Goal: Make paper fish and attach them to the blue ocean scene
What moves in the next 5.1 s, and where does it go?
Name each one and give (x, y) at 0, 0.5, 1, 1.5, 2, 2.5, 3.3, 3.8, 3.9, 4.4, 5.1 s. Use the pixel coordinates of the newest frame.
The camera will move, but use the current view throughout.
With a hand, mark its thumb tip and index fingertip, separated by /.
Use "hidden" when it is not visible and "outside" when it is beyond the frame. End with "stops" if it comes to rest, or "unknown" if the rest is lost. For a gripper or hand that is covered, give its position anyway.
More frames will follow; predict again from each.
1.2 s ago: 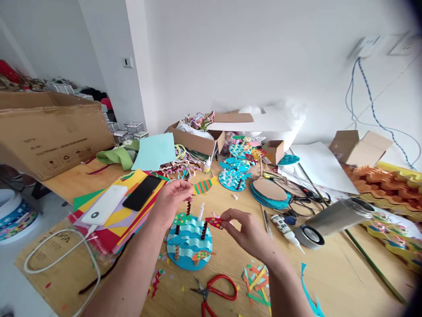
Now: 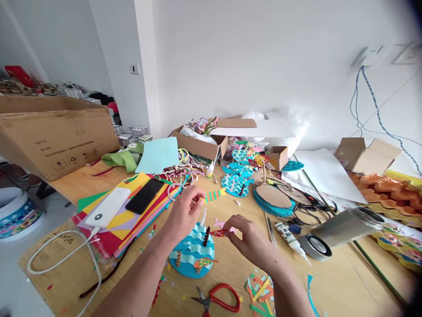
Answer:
red polka-dot paper fish with pink tail: (219, 232) (214, 226) (213, 230) (217, 232) (210, 231) (215, 231) (217, 229) (217, 228) stops
green and orange striped paper fish: (213, 195) (214, 201) (216, 203) (218, 207) stops
left hand: (203, 201)/(206, 202) (202, 208)/(215, 208) (202, 217)/(220, 211) (199, 223)/(223, 214) (202, 218)/(220, 215) (204, 220)/(221, 216) (204, 219)/(221, 215) (204, 224)/(221, 216) (205, 225)/(221, 216) (207, 228)/(222, 216) (204, 225)/(222, 217)
right hand: (229, 230)/(223, 234) (226, 230)/(217, 230) (225, 234)/(216, 232) (217, 233)/(213, 235) (218, 235)/(210, 235) (215, 232)/(211, 234) (215, 229)/(210, 231) (216, 228)/(212, 228) (217, 229)/(211, 227) (216, 229)/(211, 227) (211, 231)/(211, 222)

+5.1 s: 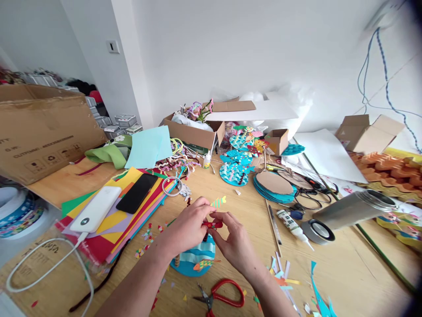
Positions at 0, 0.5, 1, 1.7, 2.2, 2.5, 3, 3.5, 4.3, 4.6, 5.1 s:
green and orange striped paper fish: (217, 203) (217, 203) (216, 202) (217, 202) (218, 202) (220, 206) (219, 204) (219, 203) (218, 202) (218, 199) (216, 195)
left hand: (202, 224)/(222, 213) (202, 224)/(221, 215) (202, 222)/(220, 212) (202, 224)/(221, 213) (201, 224)/(221, 212) (202, 226)/(224, 215) (201, 223)/(224, 214) (202, 221)/(225, 213) (200, 220)/(223, 212) (200, 217)/(222, 208) (199, 217)/(220, 202)
right hand: (210, 229)/(210, 219) (209, 229)/(209, 221) (208, 229)/(208, 223) (210, 227)/(212, 230) (210, 226)/(213, 230) (211, 225)/(211, 228) (210, 223)/(213, 222) (212, 222)/(210, 220) (212, 223)/(212, 226) (213, 222)/(211, 225) (212, 222)/(210, 223)

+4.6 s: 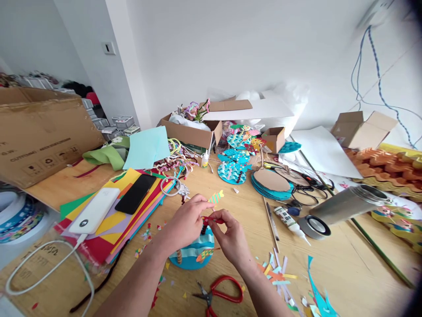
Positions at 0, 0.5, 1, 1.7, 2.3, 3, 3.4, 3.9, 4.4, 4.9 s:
green and orange striped paper fish: (216, 197) (213, 193) (214, 195) (198, 176) (209, 183) (215, 199) (209, 197) (204, 202) (203, 197) (192, 194)
left hand: (197, 216)/(219, 206) (196, 216)/(217, 200) (195, 218)/(218, 203) (187, 197)/(200, 183) (195, 204)/(209, 192) (202, 209)/(212, 207) (195, 200)/(198, 184) (192, 199)/(199, 186) (184, 185)/(185, 176) (172, 176)/(181, 182)
right hand: (211, 221)/(209, 223) (210, 220)/(208, 221) (210, 221)/(207, 215) (218, 213)/(218, 205) (229, 199)/(226, 195) (226, 195)/(224, 189) (221, 196)/(224, 194) (211, 199)/(211, 202) (210, 196)/(211, 200) (197, 194)/(200, 195)

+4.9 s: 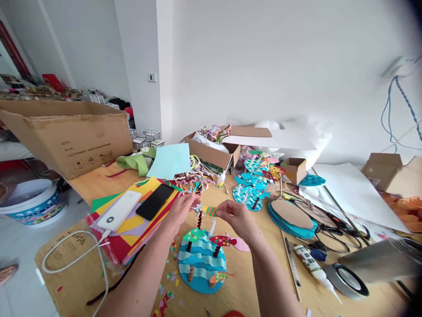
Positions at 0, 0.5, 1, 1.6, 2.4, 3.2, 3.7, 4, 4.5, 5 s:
green and orange striped paper fish: (211, 211) (199, 211) (198, 209) (197, 214) stops
left hand: (196, 191)/(201, 198) (194, 192)/(202, 203) (193, 192)/(200, 206) (193, 193)/(203, 210) (195, 194)/(202, 212) (200, 203)/(203, 212) (204, 219)/(203, 212) stops
right hand: (216, 211)/(218, 213) (205, 212)/(206, 212) (213, 210)/(207, 212) (206, 215)/(207, 217) (205, 215)/(205, 218) stops

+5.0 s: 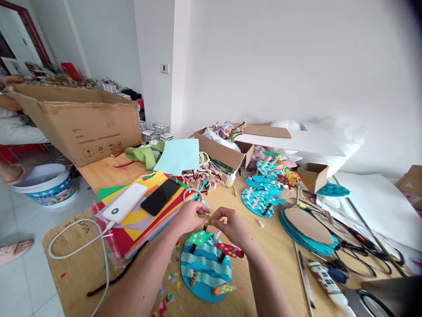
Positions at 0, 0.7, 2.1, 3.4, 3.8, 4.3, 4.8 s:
left hand: (210, 221)/(211, 214) (210, 220)/(209, 219) (208, 196)/(206, 202) (214, 206)/(212, 209) (213, 205)/(212, 208) (212, 220)/(213, 210) (203, 200)/(207, 206)
right hand: (212, 220)/(212, 223) (213, 218)/(211, 222) (254, 258)/(252, 246) (247, 242)/(248, 240) (247, 239)/(249, 238) (257, 237)/(250, 237) (218, 233)/(215, 221)

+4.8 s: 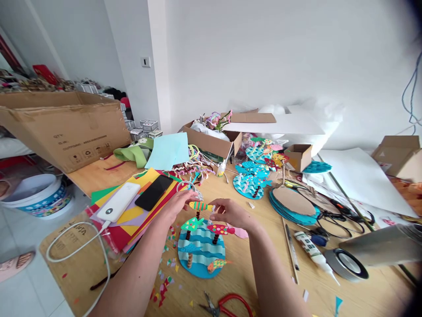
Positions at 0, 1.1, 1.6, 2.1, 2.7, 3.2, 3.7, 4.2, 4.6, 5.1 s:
red polka-dot paper fish with pink tail: (224, 230) (224, 230) (224, 230) (224, 230) (224, 230) (224, 230) (224, 230) (222, 228) (222, 235) (219, 241)
left hand: (193, 190)/(199, 196) (200, 208)/(202, 199) (198, 209)/(204, 200) (200, 210)/(204, 202) (201, 210)/(204, 199) (202, 208)/(204, 199) (193, 182)/(192, 176) (181, 211)/(181, 197) (184, 287)/(190, 277) (179, 286)/(186, 271)
right hand: (210, 218)/(208, 208) (217, 218)/(212, 219) (213, 214)/(211, 217) (213, 209)/(211, 212) (215, 200)/(215, 213) (212, 218)/(214, 221) (221, 213)/(217, 212) (225, 231)/(217, 228) (225, 239)/(217, 234) (218, 232)/(219, 227)

